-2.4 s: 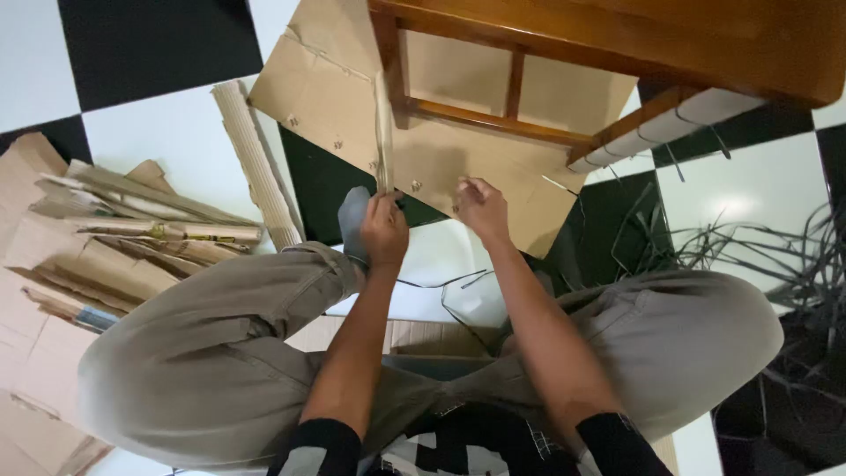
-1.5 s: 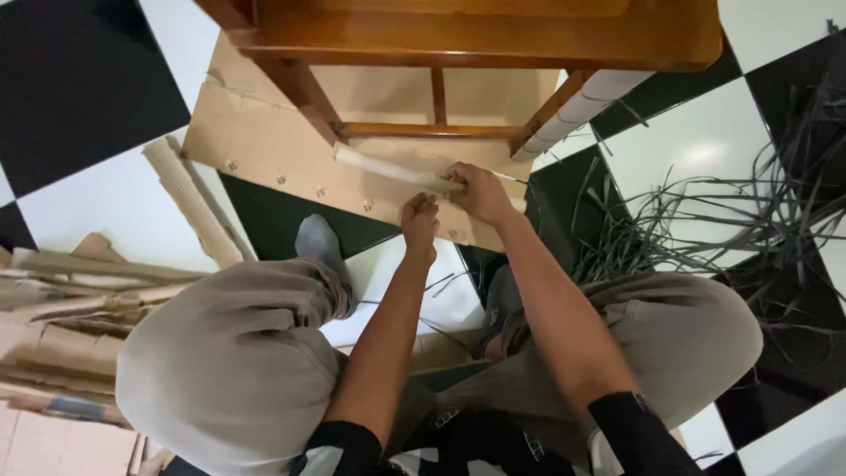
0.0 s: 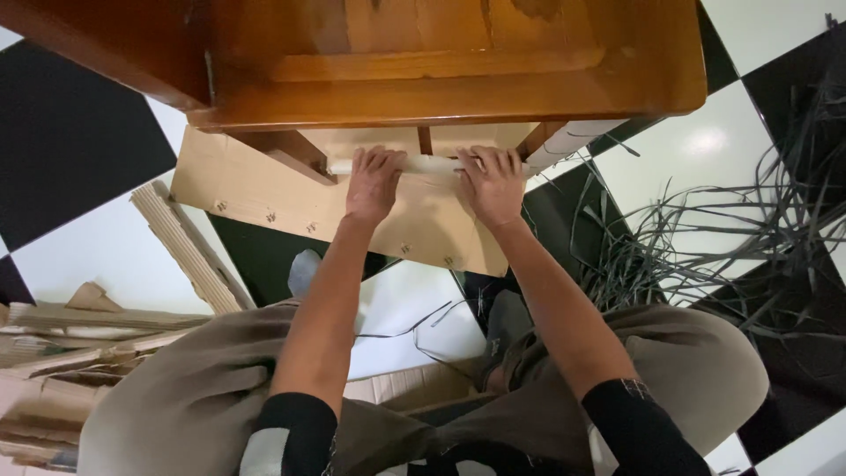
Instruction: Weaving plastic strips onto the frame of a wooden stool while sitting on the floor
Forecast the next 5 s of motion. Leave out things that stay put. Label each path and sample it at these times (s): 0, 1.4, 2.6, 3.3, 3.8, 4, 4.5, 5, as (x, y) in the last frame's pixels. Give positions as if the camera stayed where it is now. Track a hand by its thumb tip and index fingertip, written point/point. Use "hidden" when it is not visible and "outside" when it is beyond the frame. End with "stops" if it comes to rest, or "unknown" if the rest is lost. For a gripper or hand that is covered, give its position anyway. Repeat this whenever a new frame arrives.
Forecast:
long dark plastic strip: hidden hidden hidden (511, 250) (499, 240) (476, 251) (508, 249) (583, 266)
left hand: (401, 172)/(407, 156) (390, 181)/(389, 175) (466, 217)/(466, 203) (482, 258)/(472, 259) (485, 247)/(476, 244) (453, 231)/(453, 230) (397, 226)/(398, 231) (420, 213)/(423, 213)
right hand: (458, 171)/(458, 156) (460, 182)/(464, 163) (515, 252)/(520, 250) (537, 242)/(532, 241) (512, 265)/(501, 265) (499, 280)/(492, 282) (599, 239)/(592, 244) (679, 267)/(663, 270)

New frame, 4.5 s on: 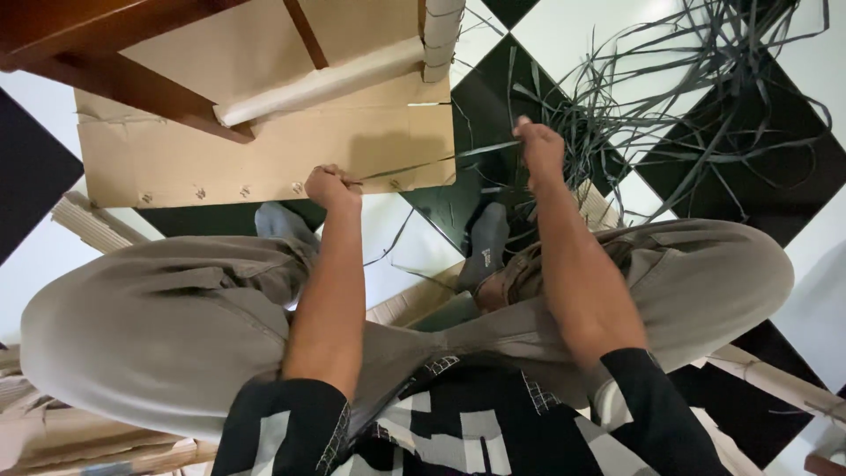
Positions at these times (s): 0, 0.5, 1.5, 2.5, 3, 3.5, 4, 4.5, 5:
long dark plastic strip: (436, 160) (515, 154) (501, 144) (503, 126) (505, 115) hidden hidden hidden hidden
short dark plastic strip: (395, 239) (395, 239) hidden (407, 134) (418, 108) (423, 119) (433, 125) (425, 111) (434, 110)
left hand: (321, 169)/(321, 173) (340, 149)/(343, 149) (393, 226)/(390, 222) (424, 151)/(420, 156) (423, 108)/(430, 118) (434, 119)/(436, 129) (447, 137)/(448, 149) (414, 91)/(410, 101) (410, 86)/(401, 42)
right hand: (523, 121)/(518, 129) (606, 124)/(592, 133) (517, 153)/(524, 164) (514, 128)/(520, 141) (512, 136)/(506, 175) (552, 203)/(553, 201) (456, 142)/(452, 143) (443, 140)/(444, 148) (445, 123)/(445, 133)

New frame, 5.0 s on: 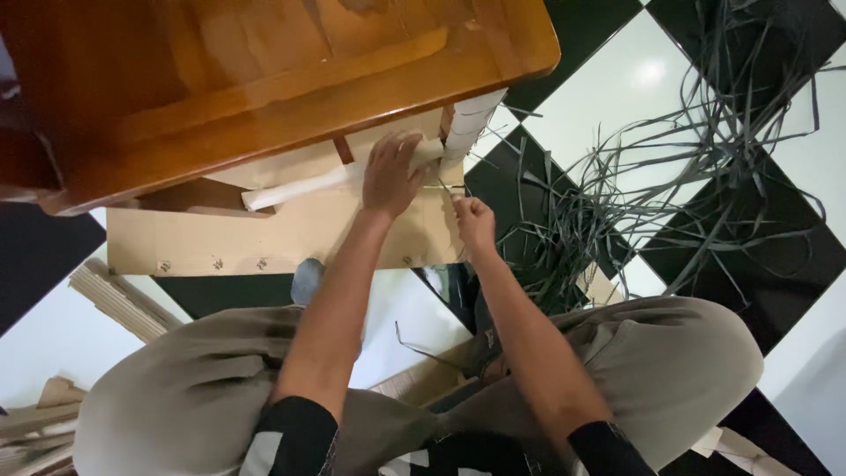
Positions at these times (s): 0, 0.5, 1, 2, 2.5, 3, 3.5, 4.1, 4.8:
short dark plastic strip: (448, 193) (433, 205) (427, 205) (430, 170) (431, 168) (431, 167) (425, 160) (423, 158) (433, 164)
left hand: (427, 172)/(421, 136) (419, 167)/(409, 157) (422, 154)/(415, 157) (428, 146)/(413, 158) (417, 153)/(406, 160) (416, 145)/(408, 150) (418, 149)/(424, 144) (422, 163)/(430, 156) (425, 160)/(427, 155)
right hand: (457, 200)/(456, 209) (439, 177)/(437, 188) (431, 169)/(435, 169) (435, 174)/(427, 180) (422, 139)/(416, 143) (431, 173)/(429, 165) (429, 182)/(421, 166) (423, 165)/(419, 158) (443, 167)/(448, 168)

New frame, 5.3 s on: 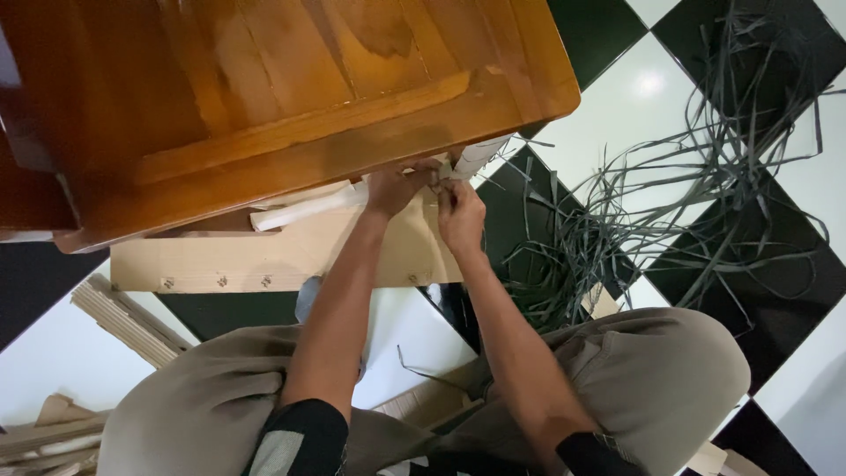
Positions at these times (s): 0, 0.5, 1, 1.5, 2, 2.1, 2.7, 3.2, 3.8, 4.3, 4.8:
left hand: (438, 175)/(438, 167) (437, 180)/(441, 170) (433, 169)/(428, 162) (420, 161)/(411, 166) (422, 159)/(412, 165) (423, 158)/(414, 165) (437, 172)/(432, 163) (429, 173)/(427, 175) (427, 172)/(424, 170) (431, 176)/(420, 170) (428, 169)/(428, 159)
right hand: (440, 188)/(441, 189) (449, 180)/(449, 181) (449, 189)/(450, 191) (445, 205)/(443, 198) (449, 210)/(448, 202) (449, 209)/(446, 201) (452, 208)/(448, 201) (448, 215)/(443, 203) (443, 193)/(443, 193) (441, 185)/(445, 193) (444, 184)/(444, 179)

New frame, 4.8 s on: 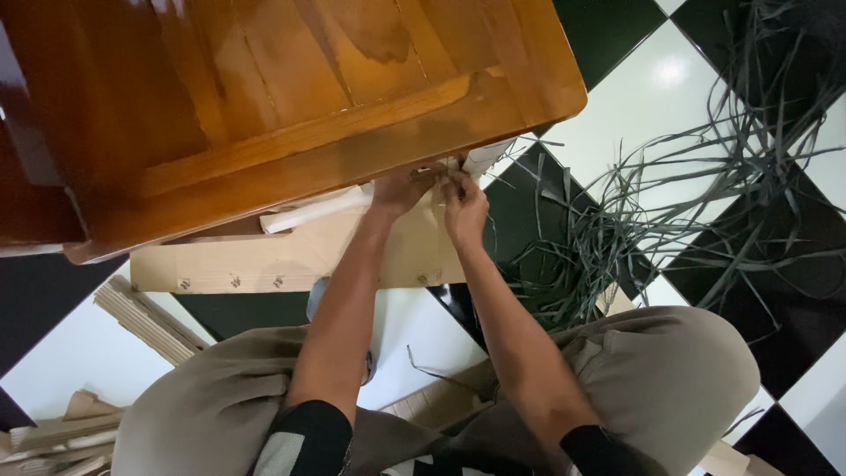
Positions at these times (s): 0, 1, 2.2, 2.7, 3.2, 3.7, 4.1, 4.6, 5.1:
left hand: (432, 166)/(433, 157) (441, 175)/(433, 175) (436, 175)/(432, 178) (432, 166)/(422, 164) (430, 168)/(427, 167) (430, 170)/(431, 167) (436, 172)/(425, 141) (470, 250)/(466, 224) (477, 268)/(480, 251)
right hand: (448, 181)/(449, 176) (442, 183)/(441, 178) (442, 180)/(442, 184) (446, 196)/(448, 204) (443, 210)/(443, 218) (446, 215)/(444, 218) (460, 235)/(461, 234) (495, 268)/(501, 254) (513, 279)/(517, 290)

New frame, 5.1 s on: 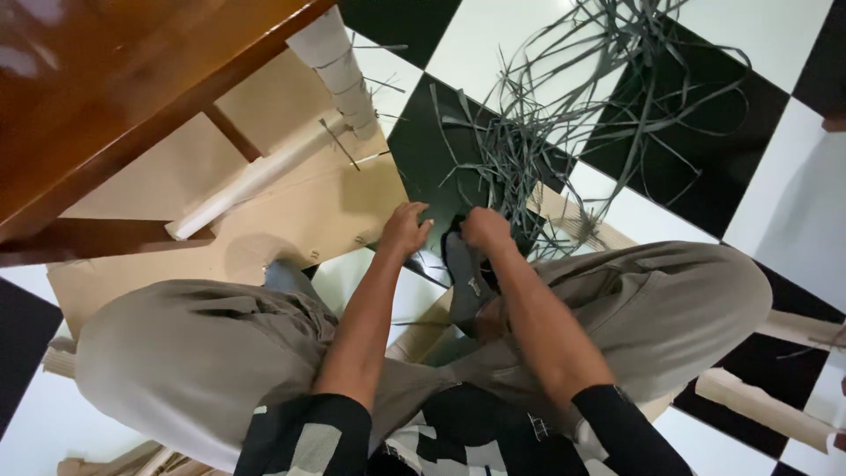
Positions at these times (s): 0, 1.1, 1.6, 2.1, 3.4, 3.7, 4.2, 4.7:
dark plastic strip: (420, 274) (427, 242) (398, 165) (380, 169) (469, 192) (480, 224) (463, 191) (453, 154)
left hand: (428, 224)/(426, 207) (428, 210)/(426, 202) (392, 156)/(389, 158) (334, 151)/(338, 153) (454, 209)/(457, 204) (471, 227)/(479, 218) (450, 184)/(454, 176) (452, 144)/(449, 143)
right hand: (465, 224)/(473, 234) (464, 164)/(464, 154) (413, 176)/(415, 180) (430, 196)/(439, 201) (502, 175)/(494, 171) (510, 159)/(509, 149) (502, 123)/(507, 113) (456, 158)/(455, 156)

